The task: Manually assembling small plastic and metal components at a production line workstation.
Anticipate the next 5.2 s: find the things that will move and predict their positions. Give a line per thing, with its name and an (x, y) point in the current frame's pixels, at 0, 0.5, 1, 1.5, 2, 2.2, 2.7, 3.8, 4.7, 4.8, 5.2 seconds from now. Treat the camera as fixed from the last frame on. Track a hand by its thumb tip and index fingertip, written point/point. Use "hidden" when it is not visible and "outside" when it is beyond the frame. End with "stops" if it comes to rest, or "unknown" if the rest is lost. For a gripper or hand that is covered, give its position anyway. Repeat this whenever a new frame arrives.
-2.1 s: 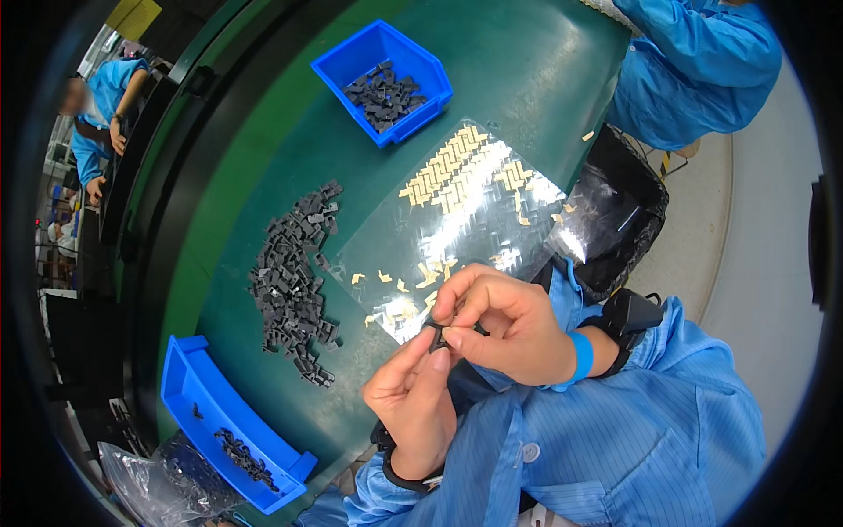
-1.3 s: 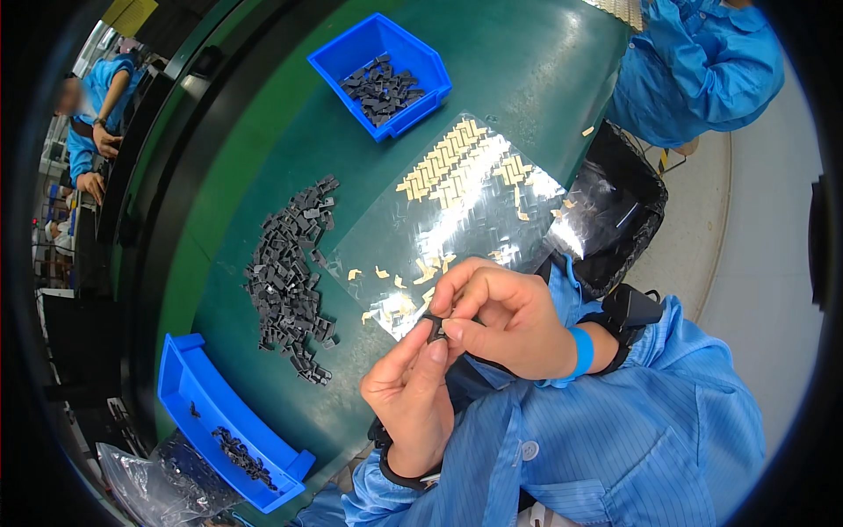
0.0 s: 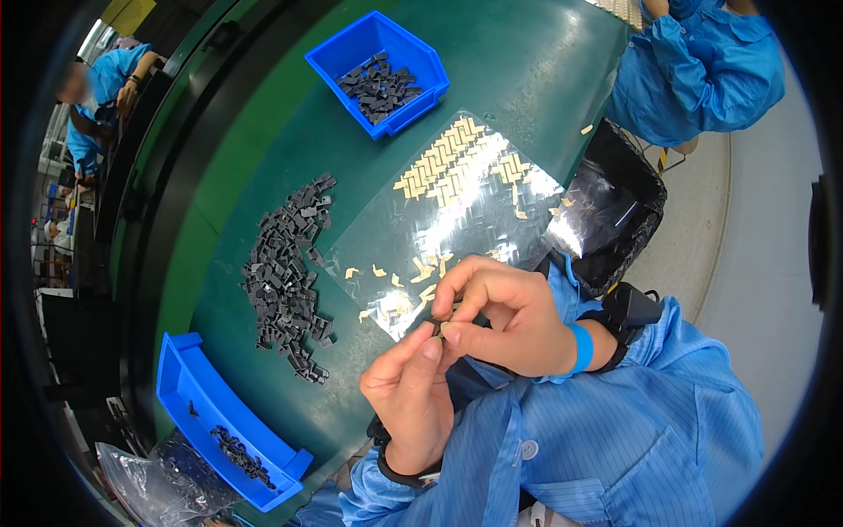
small black plastic part: (436, 325) hidden hidden hidden hidden (437, 363) hidden hidden hidden hidden hidden
left hand: (423, 347)/(430, 324) (402, 341)/(409, 328) (407, 342)/(410, 327) (401, 345)/(397, 328) (408, 358)/(408, 350) (434, 371)/(427, 338) (443, 376)/(423, 340) (202, 480)/(193, 476) (522, 233)/(512, 186) (519, 228)/(509, 183) (516, 221)/(506, 184)
right hand: (449, 336)/(458, 330) (428, 340)/(431, 339) (428, 336)/(436, 332) (430, 347)/(433, 327) (428, 352)/(419, 350) (454, 356)/(445, 365) (437, 376)/(454, 366) (556, 166)/(559, 160) (543, 204)/(536, 180) (543, 204)/(534, 180) (540, 192)/(535, 180)

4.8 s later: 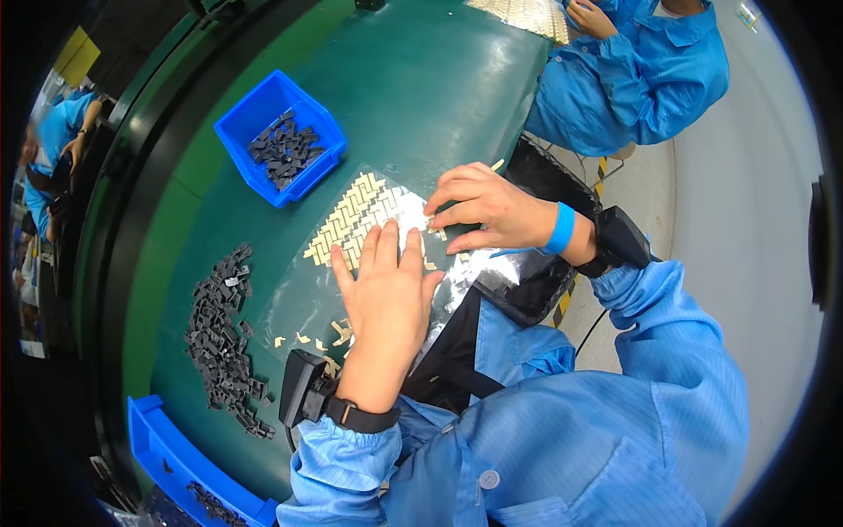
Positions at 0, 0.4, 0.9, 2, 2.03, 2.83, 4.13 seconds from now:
small yellow-backed black adhesive strip: hidden (426, 224) hidden (339, 377) (331, 384) (338, 414) (322, 406)
left hand: (432, 274)/(416, 232) (427, 269)/(412, 233) (434, 274)/(416, 250) (377, 403)/(363, 372) (369, 407)/(356, 377) (343, 420)/(338, 406) (319, 420)/(332, 406)
right hand: (454, 247)/(441, 225) (447, 237)/(441, 226) (449, 238)/(441, 222) (382, 380)/(371, 380) (373, 391)/(360, 391) (349, 419)/(335, 410) (338, 411)/(327, 402)

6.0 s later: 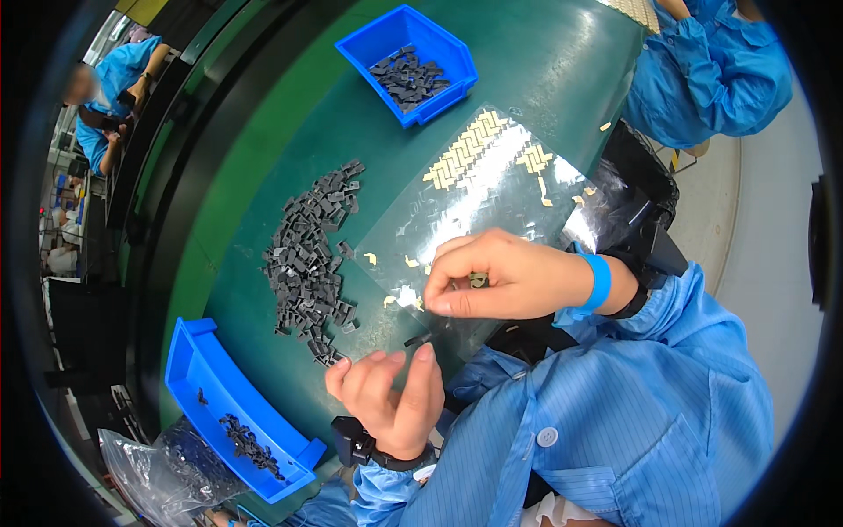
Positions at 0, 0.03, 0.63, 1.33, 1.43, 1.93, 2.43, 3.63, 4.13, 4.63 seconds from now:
small black plastic part: hidden hidden hidden (340, 304) (331, 309) (409, 335) (420, 328) (432, 325) stops
small yellow-backed black adhesive strip: (419, 339) (420, 339) (419, 277) (422, 289) (422, 289) (407, 331) (423, 320) (434, 316) (439, 319) (439, 321)
left hand: (416, 355)/(424, 352) (417, 355)/(428, 352) (378, 340)/(356, 325) (343, 321)/(336, 308) (335, 322)/(326, 310) (406, 349)/(396, 312) (417, 348)/(407, 313) (448, 345)/(422, 312) stops
right hand: (445, 303)/(445, 299) (443, 313)/(442, 308) (441, 277)/(444, 273) (442, 292)/(446, 286) (444, 292)/(448, 285) (436, 367)/(419, 323) (456, 349)/(438, 325) (451, 330)/(454, 323) stops

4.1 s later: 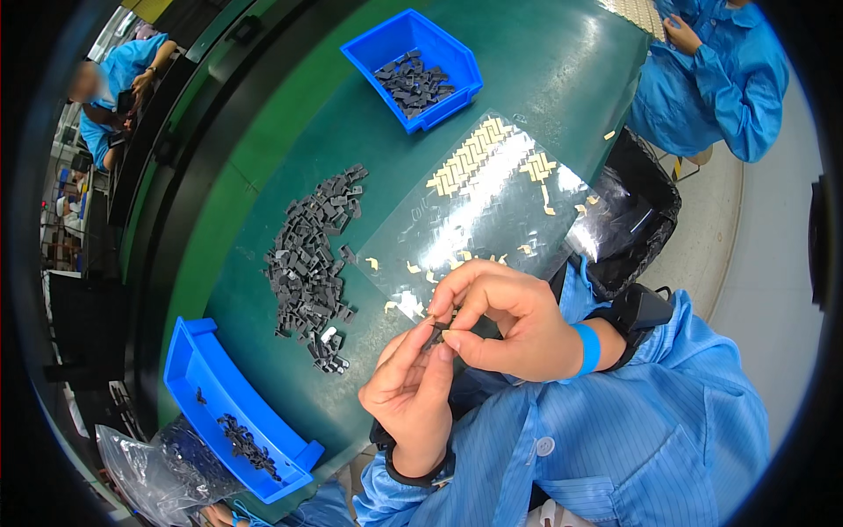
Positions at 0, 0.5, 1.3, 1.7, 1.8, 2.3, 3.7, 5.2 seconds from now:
small black plastic part: (435, 336) (436, 335) (440, 333) (436, 332) (437, 330) (441, 355) (457, 373) hidden
clear plastic sheet with yellow stickers: (474, 225) (474, 225) (474, 225) (474, 225) (474, 225) (474, 225) (474, 225) (520, 229)
small yellow-backed black adhesive strip: (439, 327) (439, 329) (441, 329) (437, 329) (438, 328) (441, 348) hidden hidden
left hand: (447, 352)/(427, 320) (444, 353)/(423, 322) (438, 354)/(429, 324) (429, 352)/(423, 326) (429, 352)/(423, 325) (442, 370)/(429, 343) (427, 396)/(431, 365) (257, 462)/(248, 455)
right hand: (451, 344)/(459, 334) (452, 344)/(458, 336) (451, 344)/(460, 337) (449, 347)/(457, 337) (449, 345)/(457, 335) (455, 358)/(461, 336) (489, 339)/(511, 303) (563, 183)/(569, 134)

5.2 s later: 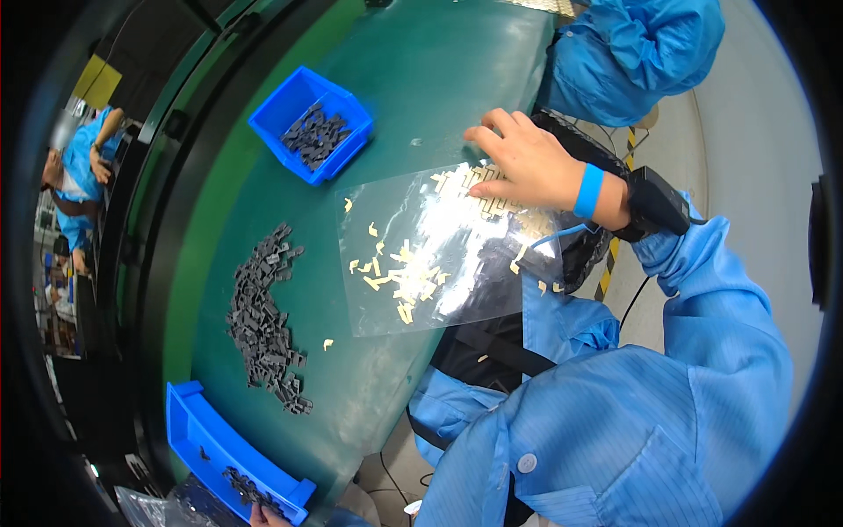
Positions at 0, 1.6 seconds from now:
clear plastic sheet with yellow stickers: (450, 248) (661, 145)
right hand: (481, 192)/(476, 141) (699, 121)/(690, 98)

